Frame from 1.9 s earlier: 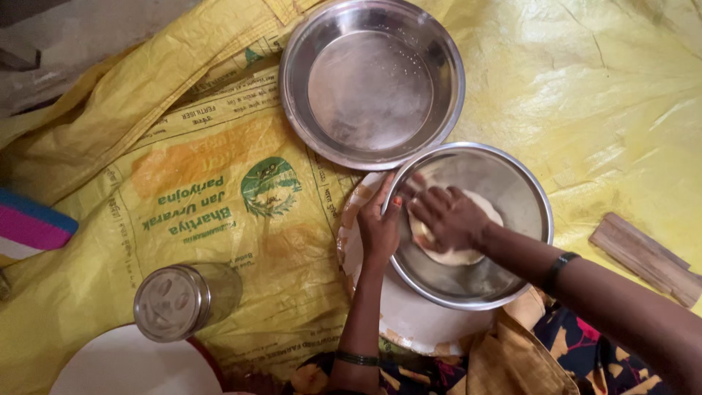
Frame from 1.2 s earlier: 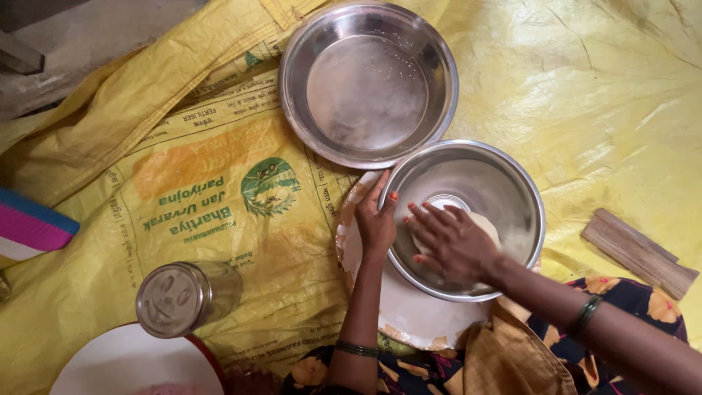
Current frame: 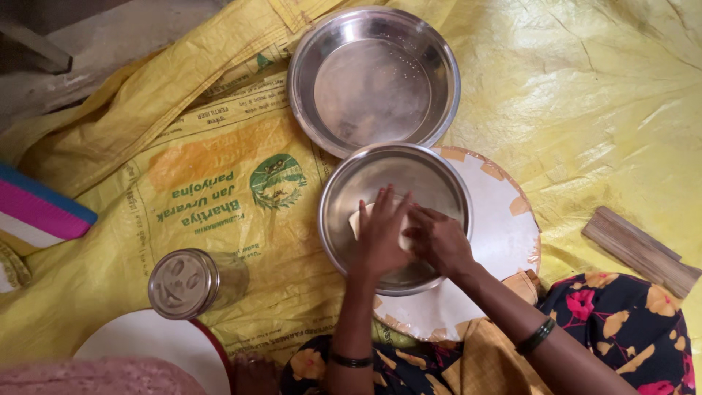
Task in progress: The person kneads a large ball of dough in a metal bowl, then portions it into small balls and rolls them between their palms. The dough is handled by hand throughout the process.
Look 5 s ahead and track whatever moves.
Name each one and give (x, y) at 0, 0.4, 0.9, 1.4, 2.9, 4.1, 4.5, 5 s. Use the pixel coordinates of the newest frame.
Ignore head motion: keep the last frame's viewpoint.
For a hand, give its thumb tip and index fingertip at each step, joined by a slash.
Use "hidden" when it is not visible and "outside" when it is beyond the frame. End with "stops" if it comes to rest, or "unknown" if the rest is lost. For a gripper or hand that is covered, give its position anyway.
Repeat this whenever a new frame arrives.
small steel mixing bowl: (395, 217) (386, 221) (289, 218) (279, 216) (269, 212) stops
large lump of dough: (384, 227) (382, 233) (298, 227) (287, 223) (278, 218) stops
round white board with taped edge: (455, 244) (455, 244) (455, 244) (428, 248) (428, 248) (424, 252) (429, 256) (429, 256)
left hand: (411, 253)/(409, 188) (311, 201)/(300, 195) (213, 226)/(212, 225) (224, 223)/(209, 239) (366, 267)/(347, 217) (384, 207)/(358, 176) (340, 192)/(333, 168) (308, 231)/(281, 195)
right hand: (409, 238)/(406, 211) (439, 226)/(451, 198) (346, 194)/(341, 168) (383, 176)/(373, 162) (447, 226)/(478, 163) (375, 174)/(383, 164) (369, 172)/(365, 160) (301, 219)/(300, 207)

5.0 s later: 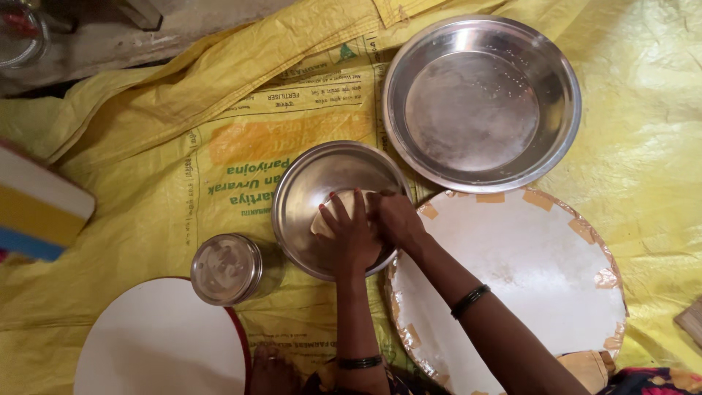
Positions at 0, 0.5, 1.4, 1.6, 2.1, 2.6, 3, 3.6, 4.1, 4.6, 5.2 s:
steel canister with lid: (235, 268) (235, 268) (235, 268) (235, 268) (235, 268) (239, 257) (212, 260) (571, 212) (593, 233) (487, 222) (216, 214)
small piece of dough: hidden hidden hidden (419, 202) (466, 229) (416, 260) (430, 278) hidden hidden hidden (450, 245)
left hand: (377, 234)/(357, 191) (372, 227)/(361, 185) (377, 221)/(379, 191) (393, 220)/(375, 185) (454, 235)/(461, 215) (273, 239)/(189, 233) (255, 255)/(170, 225) (573, 248)/(563, 146) (566, 287)/(537, 160) (508, 245)/(448, 206) (246, 202)/(188, 231)
right hand: (370, 220)/(372, 207) (378, 216)/(377, 203) (392, 210)/(388, 204) (428, 200)/(422, 196) (472, 227)/(470, 219) (415, 256)/(426, 263) (422, 268)/(434, 274) (591, 242)/(602, 237) (579, 250)/(583, 232) (512, 232)/(508, 196) (453, 247)/(439, 238)

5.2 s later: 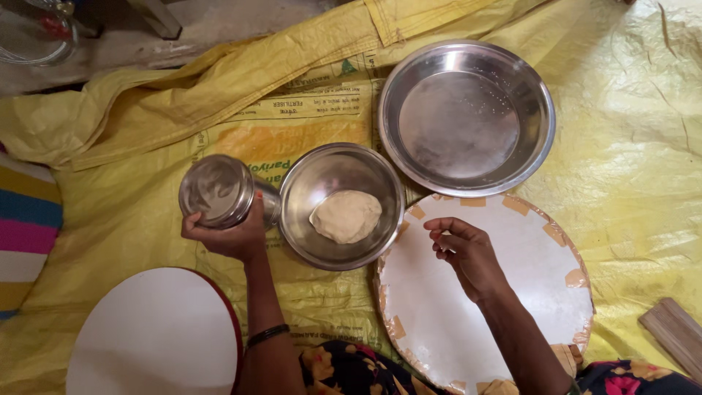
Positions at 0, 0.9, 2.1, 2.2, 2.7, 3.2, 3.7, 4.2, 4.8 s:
steel canister with lid: (226, 194) (238, 219) (251, 216) stops
small piece of dough: (435, 236) (470, 235) (482, 247) (484, 248) (489, 243) (487, 247) (491, 248) (496, 250) hidden
left hand: (251, 190)/(196, 212) (248, 222)/(202, 233) (473, 244)/(476, 242) (470, 243)/(475, 242) (474, 236)/(476, 233) (478, 243)/(475, 240) (472, 244)/(473, 240) (466, 229)/(467, 229) (420, 205)/(463, 200)
right hand: (438, 237)/(426, 229) (476, 239)/(467, 226) (482, 251)/(482, 239) (480, 252)/(480, 239) (480, 248)/(483, 235) (478, 250)/(483, 240) (482, 251)/(486, 248) (488, 251)/(489, 246) (449, 266)/(457, 225)

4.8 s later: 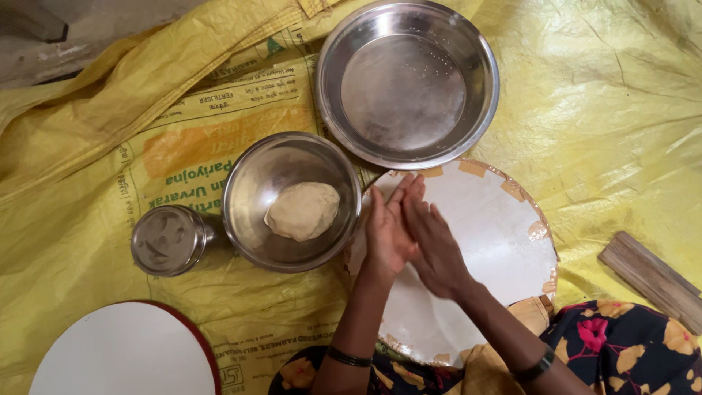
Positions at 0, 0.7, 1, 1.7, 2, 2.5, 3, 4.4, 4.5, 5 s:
left hand: (369, 188)/(413, 172) (358, 192)/(415, 165) (356, 189)/(410, 161) (353, 189)/(406, 157) (351, 190)/(405, 158) (348, 191)/(401, 156) (354, 193)/(410, 160) (353, 192)/(408, 161) (348, 191)/(400, 160) (348, 193)/(402, 159)
right hand: (408, 248)/(410, 202) (407, 263)/(405, 211) (405, 266)/(407, 214) (399, 271)/(399, 217) (398, 275)/(401, 218) (398, 281)/(398, 226) (397, 280)/(403, 221) (391, 271)/(394, 222) (401, 262)/(392, 236) (428, 257)/(401, 225)

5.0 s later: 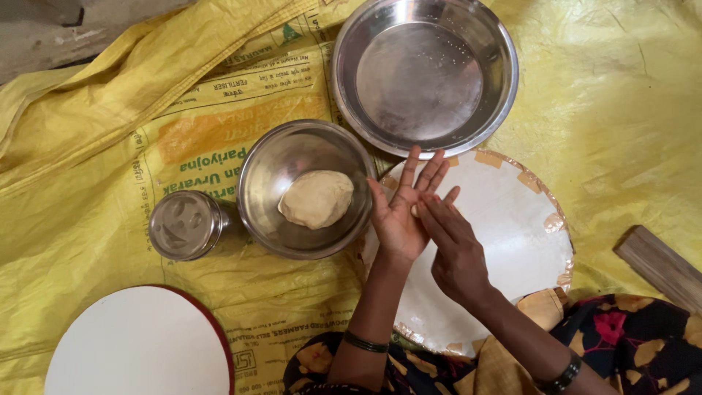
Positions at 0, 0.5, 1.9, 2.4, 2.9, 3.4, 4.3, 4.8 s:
tiny dough ball: (416, 210) hidden (441, 215) (440, 215) (424, 203) (331, 192) hidden hidden
left hand: (363, 182)/(418, 148) (365, 179)/(422, 148) (432, 211)/(429, 207) (430, 209)/(427, 200) (419, 197)/(427, 195) (318, 178)/(330, 166) (352, 181)/(417, 149) (355, 185)/(412, 150)
right hand: (442, 248)/(417, 215) (433, 246)/(412, 219) (442, 217)/(442, 209) (438, 217)/(437, 208) (455, 196)/(449, 197) (389, 187)/(383, 177) (403, 260)/(407, 208) (406, 262)/(403, 209)

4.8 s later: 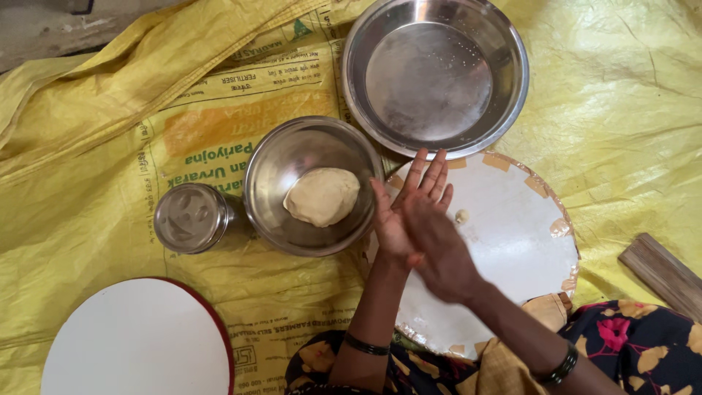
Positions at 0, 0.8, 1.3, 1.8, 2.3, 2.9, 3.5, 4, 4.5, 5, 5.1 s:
small piece of dough: (462, 216) (462, 216) (462, 216) (462, 216) (462, 216) (462, 216) (470, 210) (456, 207) stops
tiny dough ball: hidden hidden hidden (408, 217) (430, 216) (462, 196) (493, 176) stops
left hand: (366, 180)/(424, 147) (363, 180)/(418, 145) (356, 178)/(415, 143) (354, 178)/(415, 142) (381, 171)/(423, 153) (410, 173)/(427, 168) (453, 191)/(446, 189) (447, 207)/(448, 202) (441, 203)/(442, 200) stops
right hand: (416, 258)/(413, 206) (412, 267)/(413, 212) (419, 255)/(415, 207) (429, 251)/(411, 212) (425, 223)/(429, 212) (500, 186)/(495, 166) (464, 213)/(467, 203) (450, 217)/(451, 199) (448, 216)/(450, 196) (447, 217)/(446, 200) (450, 215)/(449, 202)

